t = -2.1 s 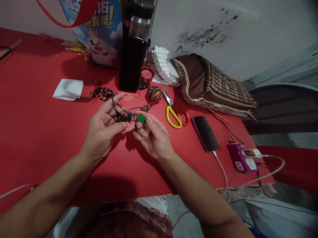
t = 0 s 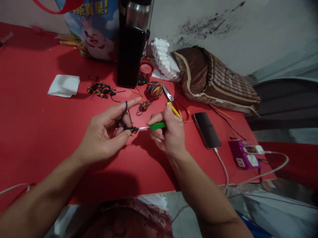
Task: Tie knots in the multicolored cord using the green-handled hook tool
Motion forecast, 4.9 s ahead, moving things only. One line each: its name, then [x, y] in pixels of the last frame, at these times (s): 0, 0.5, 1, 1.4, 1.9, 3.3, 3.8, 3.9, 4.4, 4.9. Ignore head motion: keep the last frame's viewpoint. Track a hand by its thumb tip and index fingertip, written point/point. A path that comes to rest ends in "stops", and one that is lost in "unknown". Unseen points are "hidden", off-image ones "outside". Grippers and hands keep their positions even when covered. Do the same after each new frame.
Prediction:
green-handled hook tool: [160, 126] [163, 126] [157, 135] [141, 136] [140, 138] [165, 129] [155, 120] [152, 119] [149, 119] [149, 118]
multicolored knotted cord piece: [133, 131] [130, 126] [128, 122] [127, 122] [126, 121] [130, 126] [136, 120] [135, 118] [131, 120] [136, 116]
left hand: [134, 132]/[145, 100] [133, 128]/[140, 99] [131, 122]/[132, 98] [128, 121]/[128, 99] [128, 120]/[131, 91] [132, 126]/[139, 100] [138, 123]/[135, 97] [137, 121]/[134, 96] [133, 118]/[130, 99] [134, 120]/[132, 96]
right hand: [170, 99]/[147, 124] [171, 104]/[147, 123] [158, 124]/[137, 126] [123, 141]/[121, 124] [127, 137]/[128, 124] [159, 113]/[146, 125] [163, 99]/[144, 113] [159, 97]/[142, 111] [153, 102]/[138, 112] [155, 103]/[141, 109]

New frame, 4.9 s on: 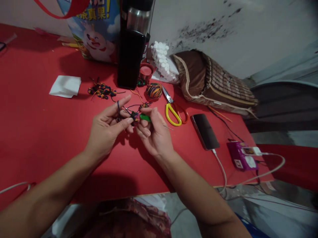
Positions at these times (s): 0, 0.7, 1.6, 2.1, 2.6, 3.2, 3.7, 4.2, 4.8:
green-handled hook tool: [148, 119] [143, 119] [146, 127] [149, 126] [151, 125] [157, 127] [160, 128] [163, 127] [149, 118]
multicolored knotted cord piece: [135, 117] [131, 120] [131, 122] [131, 122] [128, 119] [127, 119] [127, 120] [127, 123] [135, 117]
left hand: [134, 120]/[132, 97] [133, 116]/[129, 95] [133, 117]/[127, 94] [134, 117]/[125, 92] [131, 115]/[121, 89] [130, 115]/[121, 87] [131, 116]/[124, 88] [132, 118]/[127, 91] [135, 118]/[126, 90]
right hand: [154, 104]/[140, 110] [147, 111]/[137, 113] [141, 125]/[135, 110] [145, 122]/[136, 114] [146, 122]/[138, 113] [149, 123]/[142, 115] [147, 125]/[140, 118] [154, 122]/[147, 119] [150, 107]/[140, 111]

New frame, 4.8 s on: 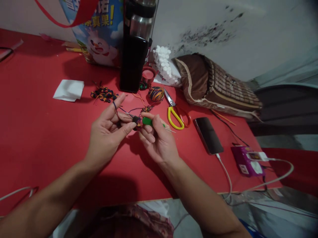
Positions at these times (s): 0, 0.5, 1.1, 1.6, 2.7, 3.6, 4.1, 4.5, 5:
green-handled hook tool: [153, 123] [153, 125] [147, 125] [149, 126] [151, 131] [151, 135] stops
multicolored knotted cord piece: [138, 122] [133, 123] [128, 121] [129, 122] [131, 125] [133, 129] stops
left hand: [138, 123]/[129, 95] [136, 122]/[128, 95] [135, 121]/[126, 95] [136, 121]/[128, 97] [136, 123]/[128, 98] [133, 119]/[128, 98] [133, 120]/[132, 100] [128, 120]/[127, 96] [127, 119]/[128, 97]
right hand: [153, 112]/[143, 116] [151, 115]/[140, 116] [146, 116]/[136, 113] [148, 118]/[136, 116] [139, 125]/[133, 119] [138, 131]/[132, 120] [139, 131]/[133, 125] stops

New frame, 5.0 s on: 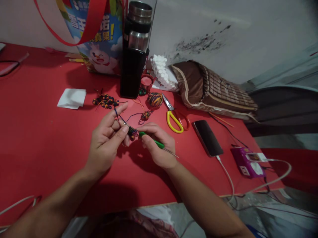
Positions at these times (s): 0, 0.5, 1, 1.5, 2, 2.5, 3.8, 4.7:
green-handled hook tool: [152, 140] [152, 139] [153, 140] [153, 140] [154, 141] [154, 142] [143, 138] [147, 135]
multicolored knotted cord piece: [133, 134] [133, 134] [134, 134] [135, 133] [135, 134] [135, 135] [130, 130] [126, 130]
left hand: [129, 125]/[128, 104] [129, 125]/[128, 104] [131, 125]/[130, 106] [131, 126]/[130, 106] [132, 127]/[131, 107] [132, 128]/[132, 107] [133, 126]/[124, 101] [127, 124]/[121, 97]
right hand: [141, 136]/[135, 131] [142, 134]/[138, 131] [143, 134]/[141, 132] [144, 133]/[140, 132] [144, 134]/[136, 131] [143, 135]/[135, 131] [136, 139]/[133, 124] [143, 135]/[135, 126]

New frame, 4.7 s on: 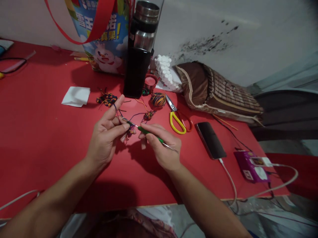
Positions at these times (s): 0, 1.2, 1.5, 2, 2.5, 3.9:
multicolored knotted cord piece: [129, 129] [128, 128] [127, 127] [125, 127] [123, 127] [133, 127]

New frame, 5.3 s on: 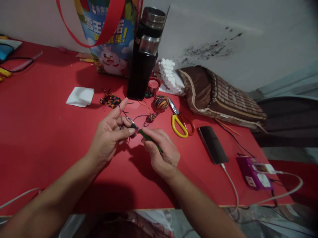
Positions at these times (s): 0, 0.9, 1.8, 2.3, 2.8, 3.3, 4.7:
green-handled hook tool: [150, 141] [153, 140] [147, 140] [151, 142] [153, 142] [152, 143] [155, 148]
multicolored knotted cord piece: [133, 132] [132, 127] [136, 130] [134, 129] [131, 126] [128, 126] [124, 132]
left hand: [138, 128]/[131, 99] [134, 124]/[123, 93] [140, 128]/[127, 99] [136, 128]/[128, 98] [133, 124]/[123, 93] [131, 124]/[122, 92] [125, 129]/[133, 102]
right hand: [145, 142]/[139, 128] [146, 141]/[142, 128] [142, 139]/[137, 124] [144, 144]/[138, 128] [145, 144]/[141, 131] [145, 143]/[139, 132] [148, 146]/[139, 142]

